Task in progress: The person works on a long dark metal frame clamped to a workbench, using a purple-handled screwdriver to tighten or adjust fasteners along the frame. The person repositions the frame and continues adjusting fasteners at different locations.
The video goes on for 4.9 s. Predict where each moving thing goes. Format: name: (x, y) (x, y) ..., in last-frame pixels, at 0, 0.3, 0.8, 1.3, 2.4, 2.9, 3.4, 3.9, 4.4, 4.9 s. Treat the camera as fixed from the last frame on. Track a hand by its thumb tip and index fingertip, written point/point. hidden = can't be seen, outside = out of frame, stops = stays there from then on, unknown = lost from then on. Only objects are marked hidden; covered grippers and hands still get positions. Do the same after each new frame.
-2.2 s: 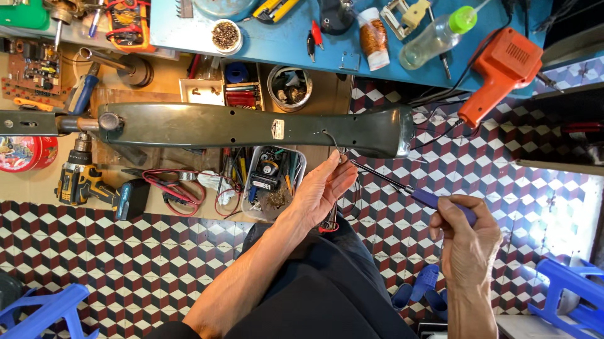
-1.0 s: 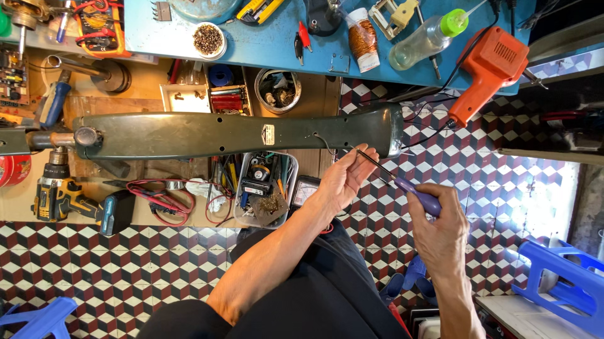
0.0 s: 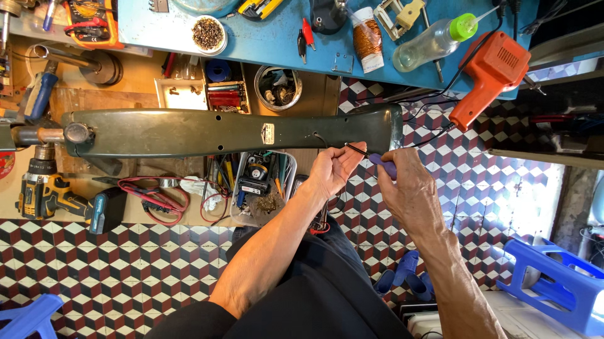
purple-handled screwdriver: (375, 158) (372, 156) (369, 153) (370, 147) (366, 145) (365, 150) (365, 151) stops
left hand: (340, 150)/(358, 145) (341, 149)/(358, 146) (347, 151)/(367, 148) (340, 155)/(346, 143) (297, 148)/(306, 108) (292, 151)/(303, 110) stops
right hand: (377, 168)/(384, 161) (377, 165)/(385, 157) (373, 159)/(381, 152) (370, 149)/(381, 142) (370, 138)/(380, 142) (367, 152)/(379, 145) (367, 157)/(372, 148) (364, 158)/(368, 151) stops

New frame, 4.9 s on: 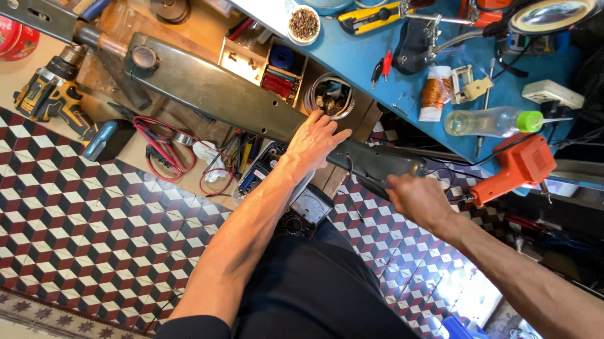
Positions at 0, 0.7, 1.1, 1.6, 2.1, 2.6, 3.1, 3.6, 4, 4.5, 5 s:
right hand: (387, 191)/(391, 184) (384, 188)/(391, 181) (397, 195)/(388, 180) (396, 200)/(387, 183) (391, 202)/(387, 182) (383, 189)/(392, 179) (383, 191)/(387, 188) (398, 207)/(387, 182) (386, 201)/(401, 175) (402, 191)/(414, 180) (399, 192)/(415, 183)

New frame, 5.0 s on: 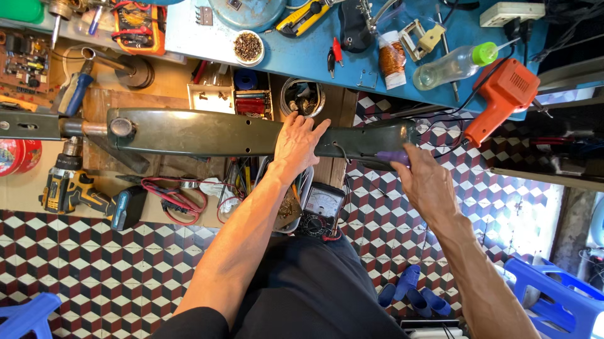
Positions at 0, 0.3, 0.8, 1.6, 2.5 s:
right hand: (391, 164)/(405, 149) (390, 151)/(413, 164) (387, 158)/(407, 148) (395, 151)/(408, 140) (392, 154)/(408, 150)

